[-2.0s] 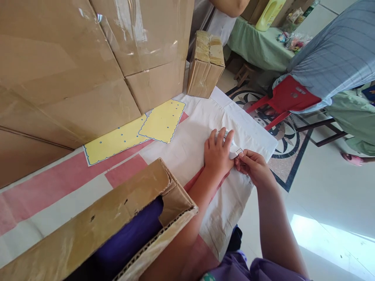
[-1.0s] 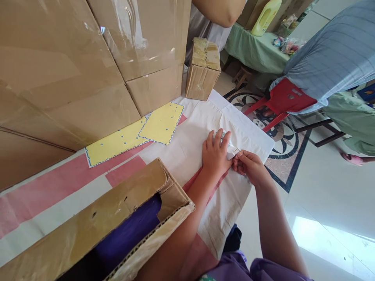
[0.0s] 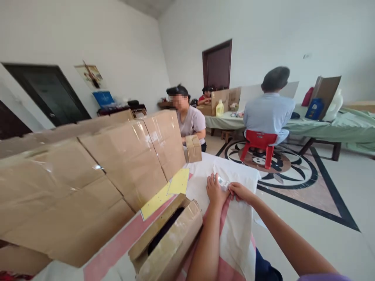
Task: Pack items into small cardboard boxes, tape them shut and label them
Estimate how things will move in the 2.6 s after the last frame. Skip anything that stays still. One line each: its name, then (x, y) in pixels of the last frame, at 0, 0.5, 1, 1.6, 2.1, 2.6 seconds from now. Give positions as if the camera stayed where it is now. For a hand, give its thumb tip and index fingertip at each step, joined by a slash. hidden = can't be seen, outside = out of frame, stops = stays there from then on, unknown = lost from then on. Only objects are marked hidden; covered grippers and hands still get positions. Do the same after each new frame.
strip of clear tape: hidden (232, 194) (214, 244) outside (159, 272) (151, 250)
left hand: (228, 188)/(217, 174) (229, 188)/(225, 176) (217, 243)/(216, 248) outside (154, 273)/outside (151, 259)/(141, 267)
right hand: (227, 187)/(231, 192) (233, 190)/(234, 197) (221, 248)/(217, 253) (228, 243)/(213, 219) (181, 215)/(170, 210) (183, 217)/(171, 210)

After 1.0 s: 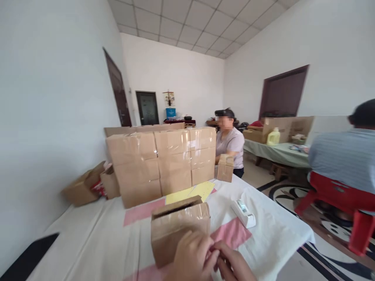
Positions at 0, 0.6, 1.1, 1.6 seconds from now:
strip of clear tape: (211, 248) (194, 264) (165, 230) (164, 219)
left hand: (213, 247)/(212, 252) (182, 268)/(185, 275) (162, 226)/(153, 238) (162, 224)/(155, 225)
right hand: (216, 256)/(212, 261) (220, 241)/(213, 213) (192, 211)/(185, 203) (193, 213)/(186, 204)

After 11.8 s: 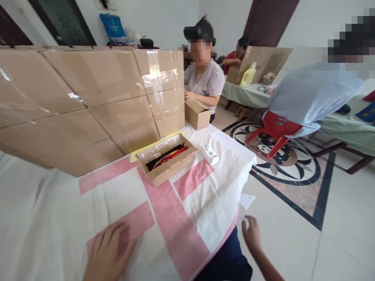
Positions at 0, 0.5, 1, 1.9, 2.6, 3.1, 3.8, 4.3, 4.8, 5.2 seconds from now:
shallow cardboard box with red and black items: (167, 159) (167, 159) (171, 156) (171, 158) (171, 162) (177, 158) (166, 153) stops
left hand: (135, 234)/(129, 221) (149, 168)/(156, 153) (154, 154)/(163, 137) (166, 154)/(169, 149) (169, 163)/(170, 151) (173, 161)/(179, 159) (211, 164)/(207, 148) (212, 164)/(209, 147) (214, 162)/(210, 148) (214, 161)/(210, 148)
right hand: (251, 204)/(251, 203) (196, 152)/(193, 142) (193, 151)/(190, 150) (188, 148)/(187, 138) (208, 148)/(208, 144) (212, 152)/(213, 156) (214, 154)/(215, 158) (218, 153)/(217, 159) (219, 154)/(216, 161) (220, 155)/(218, 163)

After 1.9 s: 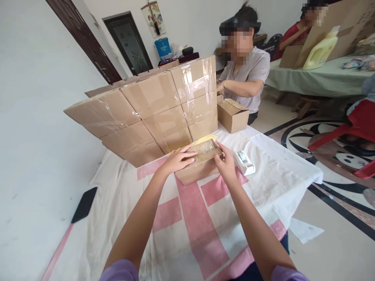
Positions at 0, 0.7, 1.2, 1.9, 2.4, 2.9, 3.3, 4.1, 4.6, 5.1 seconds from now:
left hand: (194, 159)/(198, 153) (196, 167)/(198, 156) (200, 167)/(206, 165) (244, 173)/(241, 155) (246, 173)/(244, 154) (249, 172)/(245, 154) (249, 171)/(245, 155) (249, 169)/(245, 155) (249, 173)/(245, 154) (250, 173)/(244, 154)
right hand: (216, 154)/(216, 143) (240, 156)/(240, 150) (247, 160)/(247, 165) (250, 162)/(250, 167) (254, 162)/(252, 169) (255, 164)/(251, 172) (257, 165)/(254, 173) (254, 164)/(253, 175) (253, 166)/(251, 175) (252, 168)/(253, 176)

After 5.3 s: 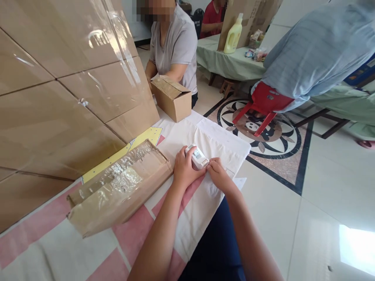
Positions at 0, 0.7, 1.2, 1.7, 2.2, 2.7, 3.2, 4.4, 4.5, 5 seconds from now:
shallow cardboard box with red and black items: (120, 189) (120, 189) (120, 189) (127, 188) (129, 184) (129, 181) (131, 178) (127, 176) (124, 176) (106, 184)
strip of clear tape: (207, 165) (199, 192) (162, 231) (75, 203) (94, 196) (95, 194) (89, 188) (73, 197) (71, 202) (63, 195)
left hand: (203, 167)/(195, 147) (199, 205)/(199, 193) (148, 240)/(153, 245) (69, 203)/(56, 220) (91, 204)/(87, 205) (94, 197)/(81, 203) (87, 188)/(65, 195) (77, 208)/(71, 197) (76, 207)/(66, 194) (48, 199)/(60, 204)
right hand: (206, 163)/(208, 170) (210, 204)/(209, 209) (182, 226)/(178, 211) (121, 190)/(117, 177) (124, 187)/(120, 179) (136, 185)/(137, 165) (149, 183)/(150, 145) (138, 158)/(115, 151) (132, 155)/(113, 149) (104, 175)/(97, 165)

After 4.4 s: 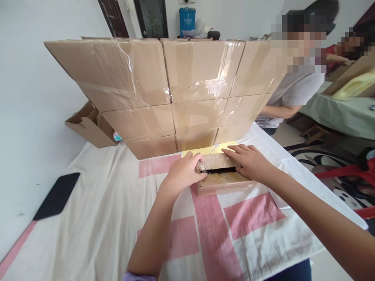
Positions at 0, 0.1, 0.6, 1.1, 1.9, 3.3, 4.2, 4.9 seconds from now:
shallow cardboard box with red and black items: (224, 173) (224, 171) (224, 171) (229, 173) (236, 181) (239, 221) (238, 219) (231, 223)
left hand: (204, 175)/(202, 166) (205, 174)/(201, 163) (201, 161)/(203, 167) (204, 161)/(208, 161) (211, 167)/(212, 167) (200, 234)/(207, 218) (208, 254)/(206, 225) (205, 252)/(206, 226)
right hand: (239, 164)/(224, 150) (238, 160)/(225, 149) (234, 165)/(229, 156) (229, 173)/(224, 173) (234, 194)/(225, 181) (244, 252)/(229, 249) (240, 251)/(229, 246) (238, 258)/(231, 249)

